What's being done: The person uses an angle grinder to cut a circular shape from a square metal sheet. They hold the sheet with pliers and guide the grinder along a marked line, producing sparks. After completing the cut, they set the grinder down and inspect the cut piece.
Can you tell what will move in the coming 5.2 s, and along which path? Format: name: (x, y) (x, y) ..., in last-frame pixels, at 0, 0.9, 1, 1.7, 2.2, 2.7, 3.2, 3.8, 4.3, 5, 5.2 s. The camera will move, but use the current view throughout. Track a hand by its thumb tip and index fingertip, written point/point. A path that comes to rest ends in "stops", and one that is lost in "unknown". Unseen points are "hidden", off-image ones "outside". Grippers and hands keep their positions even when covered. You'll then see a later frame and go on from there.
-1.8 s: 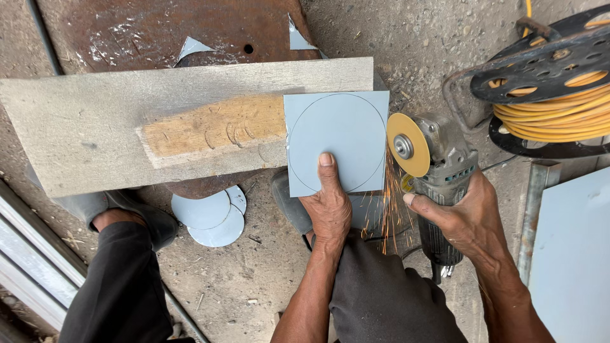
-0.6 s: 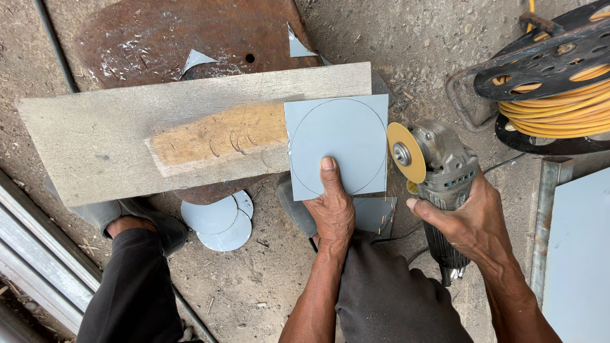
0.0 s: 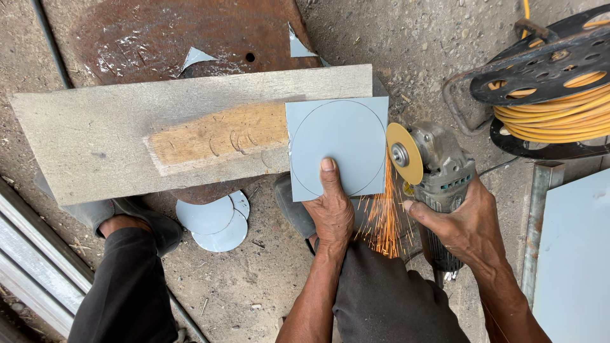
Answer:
angle grinder with yellow disc: (444, 187) (451, 180) (452, 181) (456, 178) (457, 178) (456, 183) (459, 182) (463, 176) stops
left hand: (329, 163)/(329, 153) (332, 161)/(336, 154) (332, 162)/(337, 155) (333, 164)/(334, 152) (334, 163)/(342, 158) stops
right hand: (410, 207)/(433, 169) (418, 206)/(436, 171) (417, 207)/(437, 173) (422, 205)/(446, 162) (422, 205)/(448, 163) (423, 209)/(445, 169) (426, 209)/(453, 170) (429, 204)/(446, 159) (429, 204)/(451, 160) (428, 207)/(447, 164) (425, 204)/(447, 162)

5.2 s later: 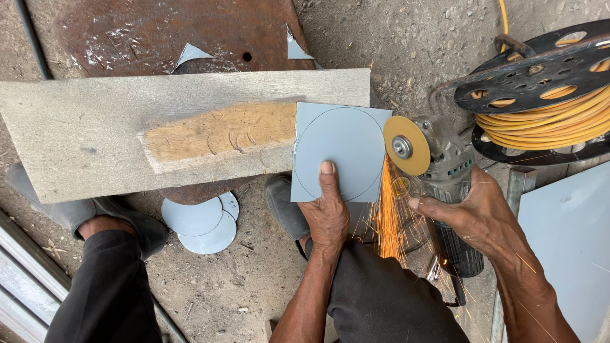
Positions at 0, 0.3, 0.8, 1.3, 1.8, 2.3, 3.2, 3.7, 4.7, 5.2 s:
left hand: (328, 166)/(331, 158) (326, 166)/(332, 160) (325, 163)/(327, 157) (326, 164)/(327, 157) (325, 164)/(329, 158) (321, 163)/(330, 160) (311, 177)/(318, 156) (332, 165)/(324, 160) (329, 166)/(329, 163) (328, 165)/(332, 163)

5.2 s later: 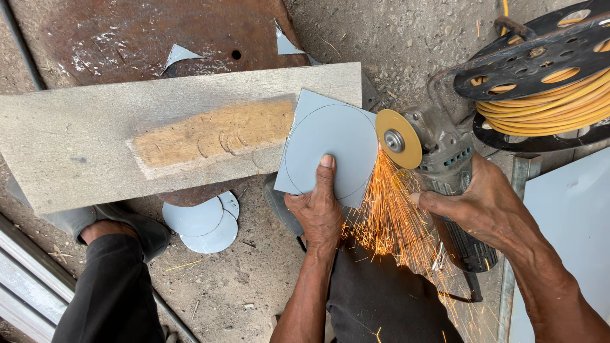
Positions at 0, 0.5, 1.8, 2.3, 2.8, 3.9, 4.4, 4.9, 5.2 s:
angle grinder with yellow disc: (446, 168) (446, 181) (457, 174) (451, 173) (448, 172) (444, 170) (461, 171) (455, 166) (454, 165)
right hand: (422, 205)/(435, 160) (417, 213)/(427, 171) (425, 205)/(439, 170) (421, 207)/(437, 165) (419, 206)/(440, 161) (418, 203)/(434, 153) (427, 203)/(437, 158) (418, 201)/(442, 158) (421, 202)/(439, 150)

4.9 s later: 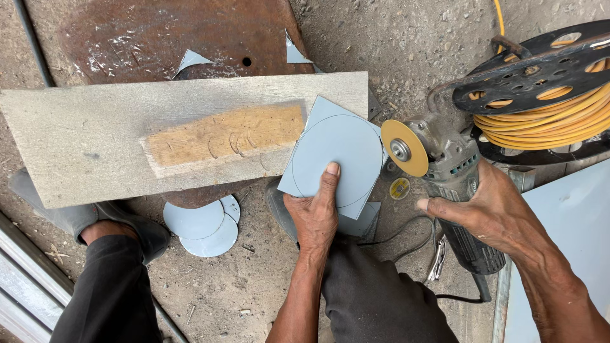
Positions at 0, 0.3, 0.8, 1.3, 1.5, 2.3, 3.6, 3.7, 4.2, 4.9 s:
angle grinder with yellow disc: (454, 176) (453, 174) (452, 173) (451, 169) (451, 171) (458, 166) (454, 164) (455, 166) (457, 159) (457, 156)
right hand: (418, 209)/(441, 168) (421, 210)/(438, 160) (420, 209)/(437, 156) (418, 199)/(430, 148) (424, 206)/(437, 149) (424, 202)/(450, 149) (430, 203)/(441, 151) (428, 203)/(447, 148) (428, 197)/(453, 133) (433, 196)/(460, 121)

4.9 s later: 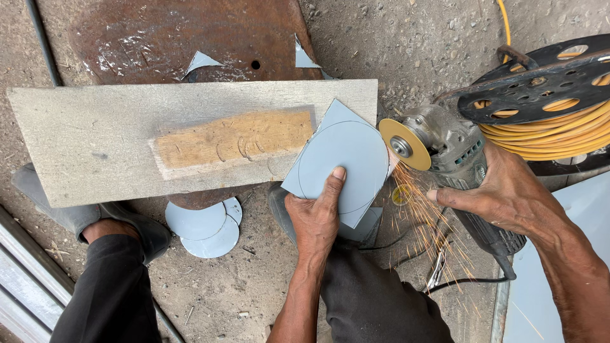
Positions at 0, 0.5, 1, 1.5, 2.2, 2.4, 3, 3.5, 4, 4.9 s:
angle grinder with yellow disc: (462, 165) (459, 163) (465, 164) (463, 163) (460, 163) (459, 162) (459, 161) (461, 167) (458, 172) (454, 175)
right hand: (437, 204)/(465, 130) (433, 202)/(448, 147) (437, 202)/(455, 141) (435, 199)/(458, 143) (429, 196)/(453, 143) (429, 196)/(451, 143) (431, 196)/(454, 137) (431, 202)/(449, 137) (427, 207)/(446, 152) (424, 205)/(438, 155)

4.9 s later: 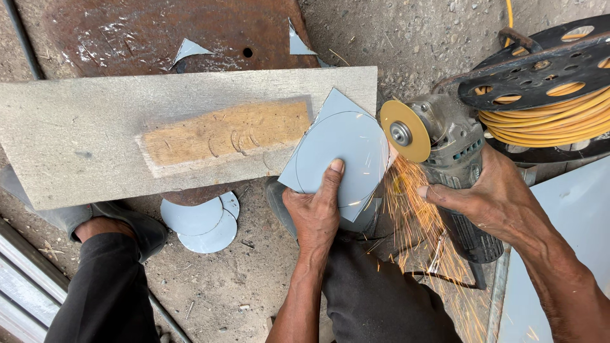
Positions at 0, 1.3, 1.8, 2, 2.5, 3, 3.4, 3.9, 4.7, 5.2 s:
angle grinder with yellow disc: (456, 165) (458, 162) (458, 158) (479, 170) (456, 167) (455, 163) (455, 159) (455, 156) (451, 179) (451, 176)
left hand: (337, 165)/(333, 161) (339, 166)/(335, 163) (342, 165)/(338, 161) (336, 167)/(328, 157) (328, 168)/(323, 160) stops
right hand: (425, 196)/(439, 145) (432, 199)/(447, 147) (428, 191)/(441, 148) (438, 199)/(450, 168) (421, 200)/(440, 151) (426, 201)/(459, 146) (427, 199)/(474, 124) (427, 196)/(464, 129) (421, 211)/(439, 163) (419, 207)/(439, 158)

